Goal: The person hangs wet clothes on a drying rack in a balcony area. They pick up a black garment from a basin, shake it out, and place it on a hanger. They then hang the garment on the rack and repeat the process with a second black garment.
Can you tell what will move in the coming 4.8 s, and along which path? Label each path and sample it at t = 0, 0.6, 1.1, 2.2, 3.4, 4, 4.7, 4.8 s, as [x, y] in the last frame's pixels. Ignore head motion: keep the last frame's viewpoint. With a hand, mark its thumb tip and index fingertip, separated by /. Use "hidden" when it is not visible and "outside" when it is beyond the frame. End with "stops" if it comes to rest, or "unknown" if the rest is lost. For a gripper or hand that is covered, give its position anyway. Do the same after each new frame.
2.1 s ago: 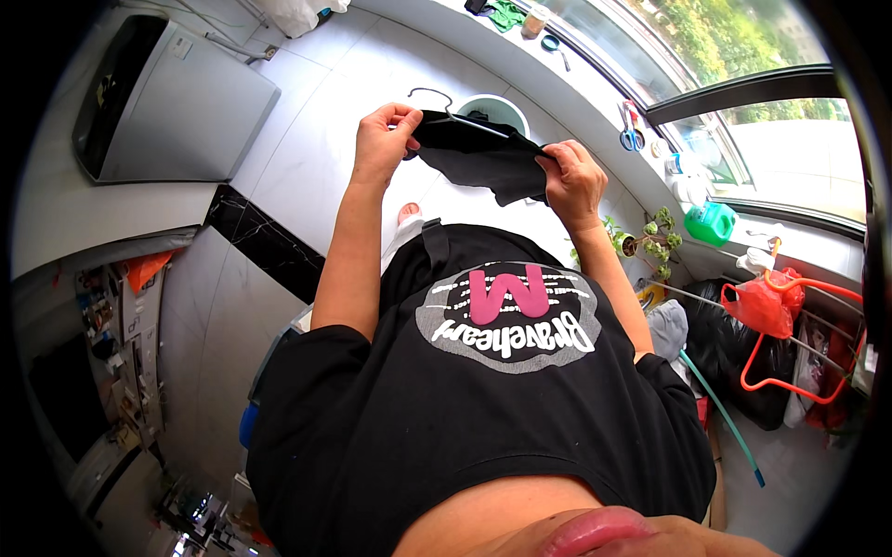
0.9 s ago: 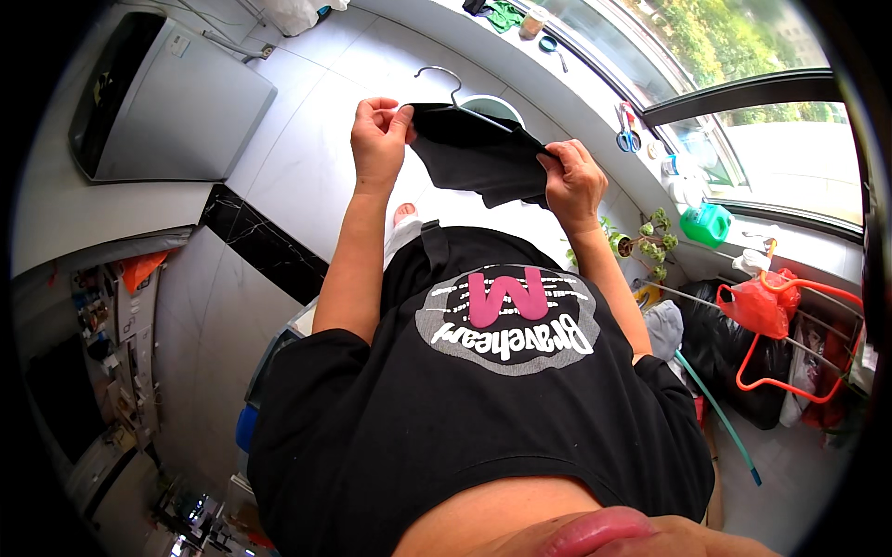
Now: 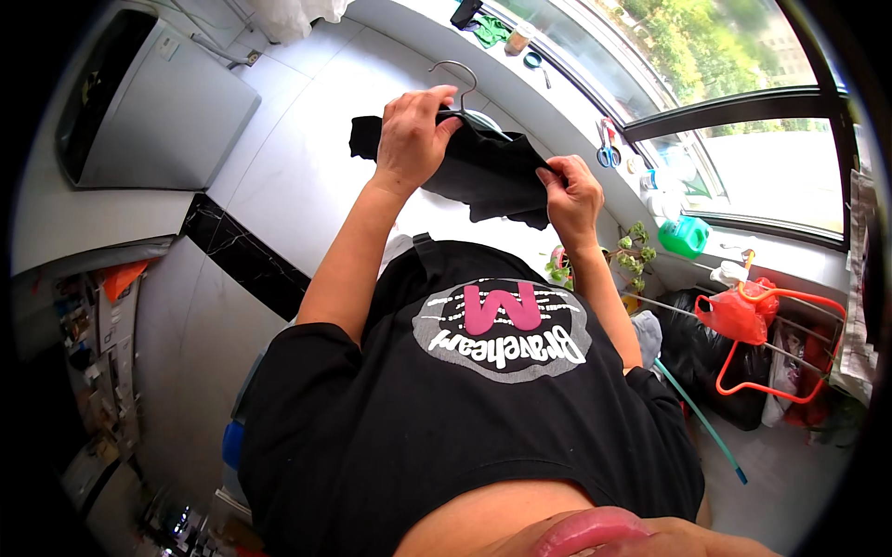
black T-shirt: [474, 167] [480, 153] [494, 145] [489, 159] [482, 177] [485, 185] stops
pale hanger with metal hook: [467, 116] [472, 105] [491, 115] [476, 121] [471, 132] [474, 125] [483, 122] [484, 123]
left hand: [454, 117]/[453, 109] [460, 107]/[460, 101] [471, 114]/[475, 104] [467, 123]/[469, 111] [463, 139]/[464, 128] [462, 128]/[470, 118] [453, 132]/[449, 101] [451, 133]/[444, 98]
right hand: [541, 170]/[549, 168] [534, 164]/[546, 144] [533, 149]/[541, 135] [552, 191]/[557, 181] [547, 211]/[553, 202] [542, 217]/[550, 209] [548, 224]/[553, 218] [548, 223]/[553, 217]

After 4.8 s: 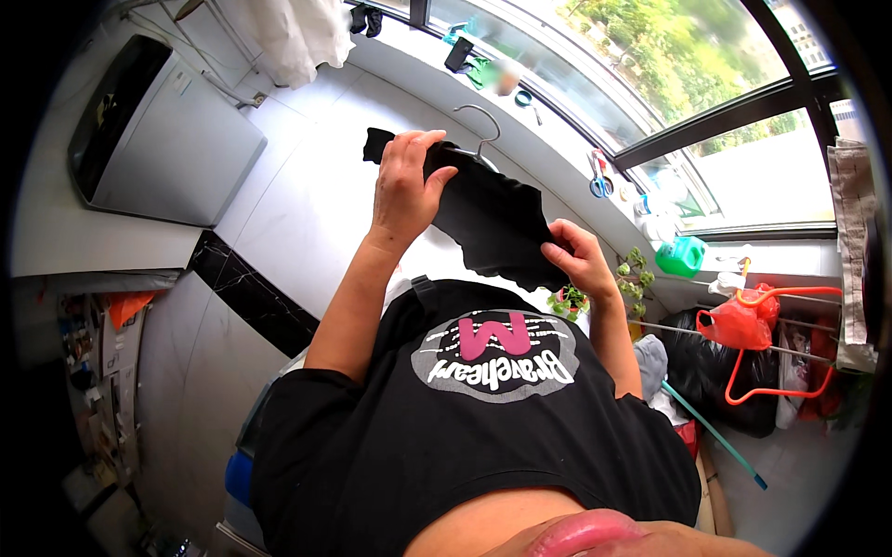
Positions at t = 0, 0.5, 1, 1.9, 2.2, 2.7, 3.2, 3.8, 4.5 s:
black T-shirt: [482, 217] [480, 214] [479, 214] [493, 188] [517, 177] [545, 175] [571, 146] [779, 99] outside
pale hanger with metal hook: [478, 157] [473, 156] [472, 154] [517, 123] [558, 106] [613, 98] [709, 26] hidden hidden
white trousers: [298, 35] [298, 35] [298, 35] [298, 35] [298, 24] [268, 44] outside outside outside
left hand: [449, 168]/[441, 135] [446, 162]/[431, 142] [433, 153]/[428, 142] [320, 106]/[315, 103] [306, 73]/[315, 70] [252, 113]/[275, 102] [241, 143]/[262, 123] [314, 119]/[316, 117] [319, 126]/[325, 122]
right hand: [543, 248]/[547, 242] [541, 249]/[546, 242] [541, 247]/[541, 236] [561, 227]/[559, 219] [573, 220]/[572, 210] [597, 212]/[598, 201] [646, 184]/[634, 149] unknown

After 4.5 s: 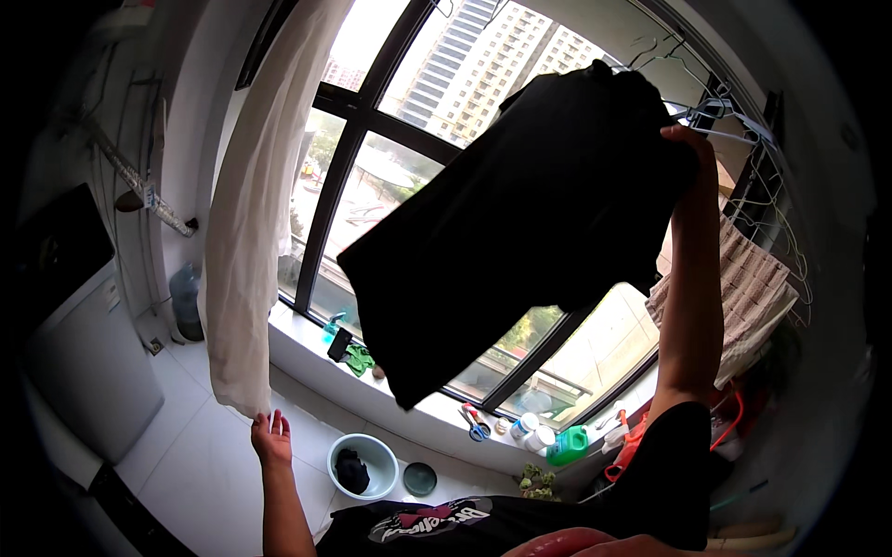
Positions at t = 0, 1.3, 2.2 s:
black T-shirt: [523, 216] [526, 134] [533, 196]
pale hanger with metal hook: [627, 70] [599, 8] hidden
white trousers: [258, 202] [246, 210] [235, 352]
left hand: [258, 412]/[259, 408] [246, 425]/[249, 422] [236, 422]/[240, 416]
right hand: [674, 140]/[672, 135] [609, 24]/[605, 31] [299, 400]/[298, 411]

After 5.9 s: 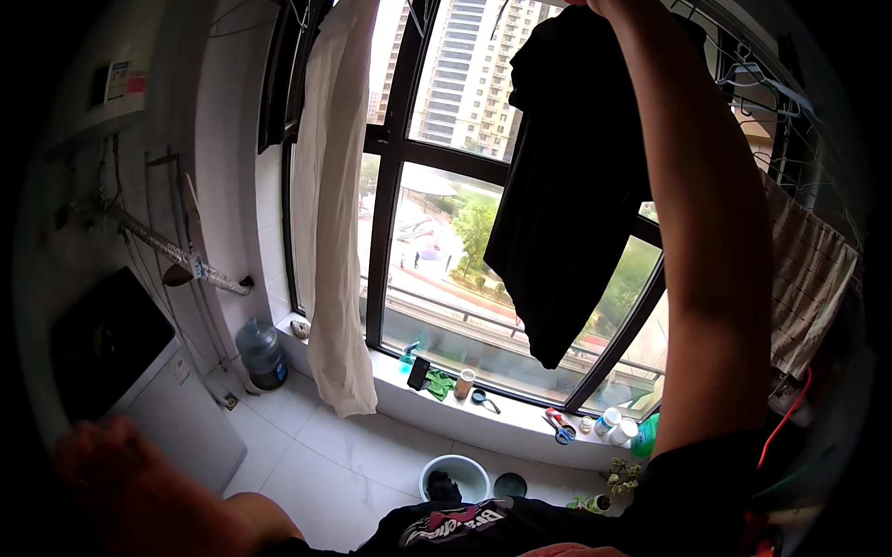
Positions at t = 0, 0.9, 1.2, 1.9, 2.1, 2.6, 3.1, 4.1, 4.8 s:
purple wire hanger: hidden hidden hidden [496, 209] [479, 343] [474, 486] [498, 482] [570, 425] [569, 425]
right hand: outside outside [530, 14]/[533, 5] [514, 301]/[507, 296] [520, 407]/[512, 407] [518, 509]/[513, 514] [536, 535]/[535, 531] [563, 468]/[582, 433] [552, 466]/[558, 431]

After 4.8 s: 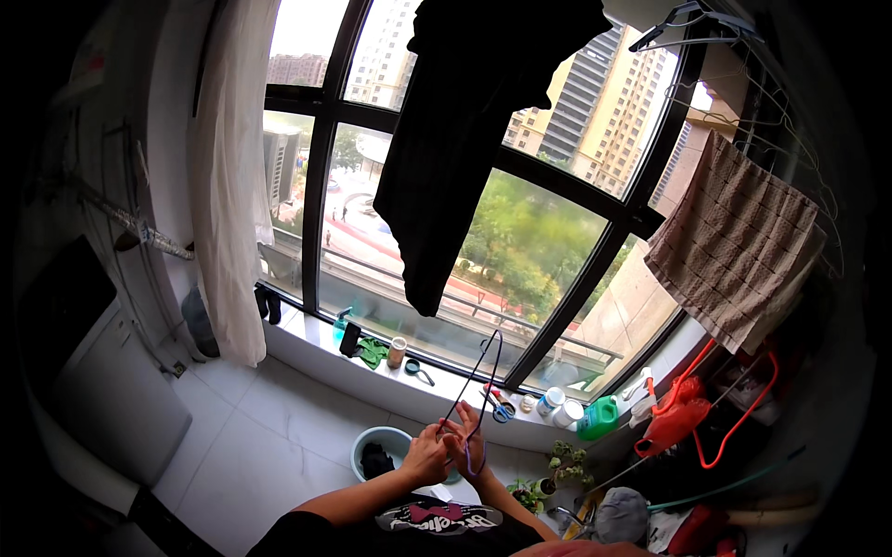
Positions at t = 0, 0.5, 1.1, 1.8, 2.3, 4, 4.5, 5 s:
purple wire hanger: [477, 397] [372, 391] [395, 168] outside outside hidden hidden hidden
left hand: [453, 459]/[455, 438] [413, 407]/[399, 408] [359, 358]/[358, 345] [332, 368]/[334, 372] [330, 379]/[331, 383] [499, 440]/[496, 445] [488, 455]/[485, 460] [480, 458]/[481, 462]
right hand: [446, 439]/[465, 402] [400, 466]/[404, 421] [419, 264]/[402, 281] outside outside [793, 116]/[785, 118] unknown

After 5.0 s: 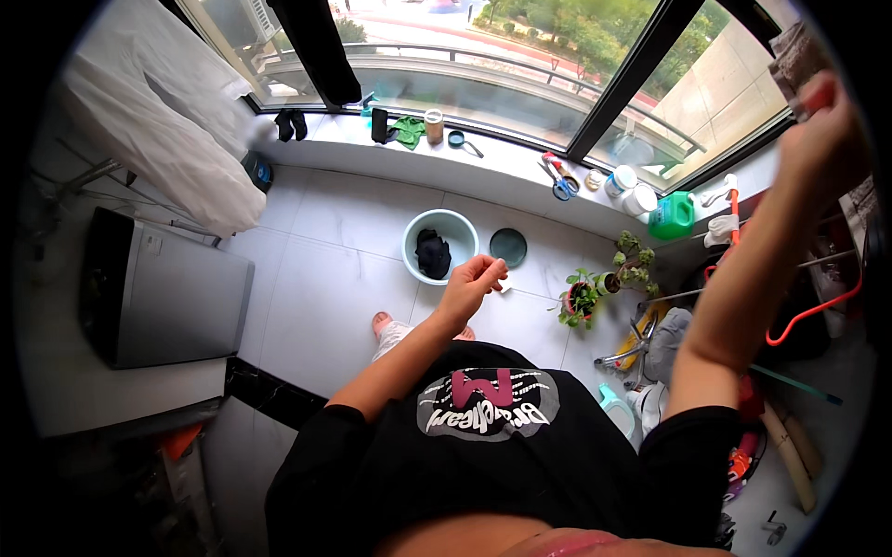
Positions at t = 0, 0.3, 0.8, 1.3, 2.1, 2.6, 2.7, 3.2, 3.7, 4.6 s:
pale yellow wire hanger: hidden [506, 203] [468, 284] [504, 296] [470, 312] [490, 258] [498, 254] hidden hidden hidden
left hand: [502, 263]/[507, 267] [496, 258]/[484, 249] [480, 327]/[467, 318] [475, 350]/[471, 333] [471, 318]/[473, 324] [480, 232]/[486, 237] [490, 221]/[503, 225] [540, 224]/[545, 227] [490, 215]/[495, 220] [505, 223]/[509, 228]
right hand: [814, 101]/[790, 99] [548, 270]/[540, 274] [494, 320]/[497, 314] [527, 300]/[510, 302] [470, 334]/[476, 325] [522, 337]/[518, 337] [540, 330]/[532, 330] [846, 189]/[841, 184] unknown

